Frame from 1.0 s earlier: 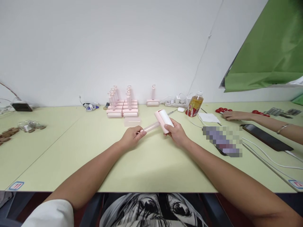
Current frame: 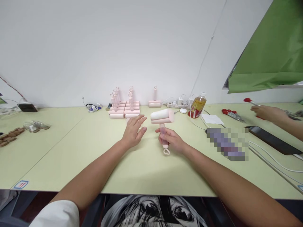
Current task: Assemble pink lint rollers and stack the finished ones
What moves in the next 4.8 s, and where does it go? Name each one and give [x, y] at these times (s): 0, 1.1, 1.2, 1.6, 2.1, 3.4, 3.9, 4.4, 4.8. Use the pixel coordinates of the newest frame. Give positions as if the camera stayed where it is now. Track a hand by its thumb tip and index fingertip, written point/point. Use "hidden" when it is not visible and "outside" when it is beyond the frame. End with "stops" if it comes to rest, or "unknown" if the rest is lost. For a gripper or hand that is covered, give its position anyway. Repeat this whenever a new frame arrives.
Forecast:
pink lint roller: [162, 120] [152, 134] [151, 131] [151, 127] [152, 128] [156, 105] [155, 100] [156, 106] [156, 106]
translucent roller cover: hidden [135, 123] [135, 123] [141, 119] [150, 124] hidden hidden hidden hidden
left hand: [146, 128]/[148, 120] [133, 128]/[132, 120] [133, 126]/[131, 120] [137, 120]/[136, 117] [146, 129]/[147, 123] [144, 127]/[145, 126] [145, 127]/[145, 125] [145, 127]/[146, 126] [142, 125]/[143, 125]
right hand: [159, 135]/[156, 133] [164, 148]/[155, 148] [162, 144]/[155, 144] [161, 138]/[160, 138] [159, 139]/[159, 139] [155, 97]/[158, 96] [148, 102]/[150, 98] [130, 105]/[132, 104] [133, 109]/[135, 110]

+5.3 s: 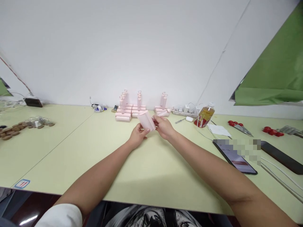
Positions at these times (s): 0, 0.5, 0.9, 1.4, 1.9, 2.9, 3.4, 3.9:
pink lint roller frame: [149, 120] [161, 129] [161, 129] [162, 129] [168, 126] [187, 118] [185, 119] [183, 120]
translucent roller cover: [144, 122] [156, 130] [156, 129] [156, 129] [151, 125] [171, 132] stops
white adhesive paper roll: hidden hidden hidden hidden [162, 126] [179, 117] [177, 118] [175, 119]
clear handle with pink heart loop: hidden [178, 129] [178, 130] [179, 130] [182, 127] [199, 122] stops
left hand: [151, 129]/[147, 124] [157, 138]/[156, 131] [157, 138]/[155, 130] [157, 138]/[156, 130] [152, 133]/[151, 126] [164, 135]/[164, 126] stops
right hand: [153, 114]/[153, 119] [168, 129]/[165, 131] [168, 129]/[165, 131] [168, 129]/[165, 130] [173, 125]/[172, 127] [192, 118]/[189, 121] [190, 119]/[187, 121] [188, 120]/[185, 122]

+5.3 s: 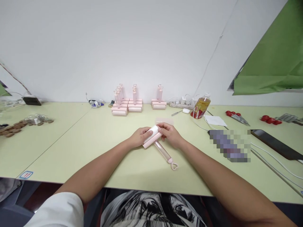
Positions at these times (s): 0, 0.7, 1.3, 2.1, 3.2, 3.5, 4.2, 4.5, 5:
pink lint roller frame: [152, 139] [155, 141] [156, 141] [155, 141] [146, 138] stops
clear handle with pink heart loop: [166, 154] [166, 159] [166, 160] [165, 160] [142, 156] stops
left hand: [155, 132]/[157, 134] [156, 134]/[157, 137] [157, 133]/[160, 135] [156, 133]/[157, 137] [149, 133]/[149, 133] [149, 133]/[150, 133] [150, 133]/[151, 133] [150, 133]/[151, 133] [149, 131]/[150, 130]
right hand: [158, 129]/[156, 128] [161, 134]/[161, 130] [161, 133]/[163, 129] [160, 134]/[162, 131] [152, 134]/[152, 134] [152, 135]/[152, 135] [153, 135]/[153, 133] stops

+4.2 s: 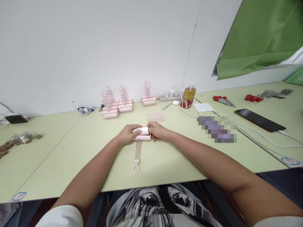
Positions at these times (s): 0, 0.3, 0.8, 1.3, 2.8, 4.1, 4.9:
white adhesive paper roll: [141, 131] [141, 131] [141, 129] [141, 125] [144, 122] [139, 119] [139, 119]
left hand: [143, 131]/[144, 131] [142, 131]/[144, 131] [141, 129]/[143, 128] [142, 128]/[140, 122] [138, 126]/[133, 121] [133, 120]/[131, 116] [133, 120]/[131, 116]
right hand: [147, 132]/[146, 130] [148, 132]/[146, 130] [147, 130]/[146, 128] [145, 129]/[145, 120] [151, 122]/[154, 119] [154, 130]/[155, 130] [154, 127]/[151, 127]

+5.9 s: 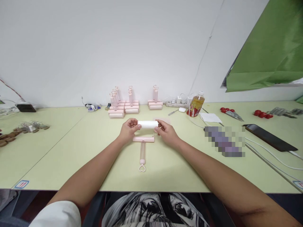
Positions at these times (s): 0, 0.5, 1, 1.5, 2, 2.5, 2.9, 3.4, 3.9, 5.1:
pink lint roller frame: [143, 139] [143, 139] [143, 139] [143, 139] [143, 139] [143, 139] [143, 139] [143, 139] [143, 139] [145, 131]
white adhesive paper roll: [148, 125] [150, 124] [145, 143] [151, 130] [142, 125] [143, 123] [173, 112] [176, 118] stops
pink round end cap: hidden [138, 123] [142, 128] [157, 120] [157, 129] [157, 130] [157, 130] [157, 130] [157, 130] hidden
clear handle with pink heart loop: [143, 156] [143, 156] [143, 156] [143, 156] [143, 156] [143, 156] [143, 156] [143, 156] [143, 156] [159, 146]
left hand: [142, 125]/[138, 122] [139, 121]/[134, 121] [146, 126]/[143, 127] [152, 136]/[148, 128] [141, 125]/[134, 119] [145, 126]/[138, 117] [148, 132]/[149, 125] [144, 134]/[145, 135] [144, 134]/[144, 136] [146, 131]/[143, 134]
right hand: [156, 128]/[155, 121] [155, 127]/[157, 121] [152, 136]/[149, 131] [160, 122]/[160, 120] [166, 130]/[162, 129] [156, 130]/[154, 124] [169, 117]/[172, 112] [173, 120]/[176, 118] [173, 121]/[176, 119] [151, 137]/[154, 136]

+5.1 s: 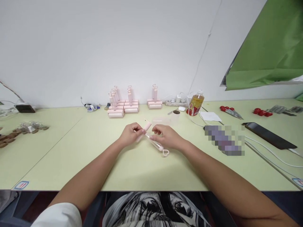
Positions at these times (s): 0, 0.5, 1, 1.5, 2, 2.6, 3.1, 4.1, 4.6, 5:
pink lint roller frame: [144, 131] [144, 134] [144, 134] [147, 139] [147, 139] [147, 140] [147, 139] [142, 133] [137, 131] [140, 131]
clear handle with pink heart loop: [158, 146] [152, 134] [150, 135] hidden hidden hidden hidden [157, 128] [150, 145] [150, 143]
left hand: [145, 130]/[143, 133] [148, 134]/[146, 131] [147, 135]/[147, 134] [150, 138]/[151, 137] [150, 138]/[151, 136] [150, 139]/[151, 137] [150, 139]/[151, 136] [144, 134]/[143, 134] [136, 132]/[135, 131] [139, 129]/[137, 123]
right hand: [150, 137]/[153, 135] [153, 137]/[150, 135] [152, 137]/[148, 137] [149, 138]/[150, 141] [149, 138]/[149, 142] [149, 137]/[151, 143] [149, 137]/[152, 142] [156, 125]/[159, 134] [148, 146]/[151, 147] [151, 146]/[148, 142]

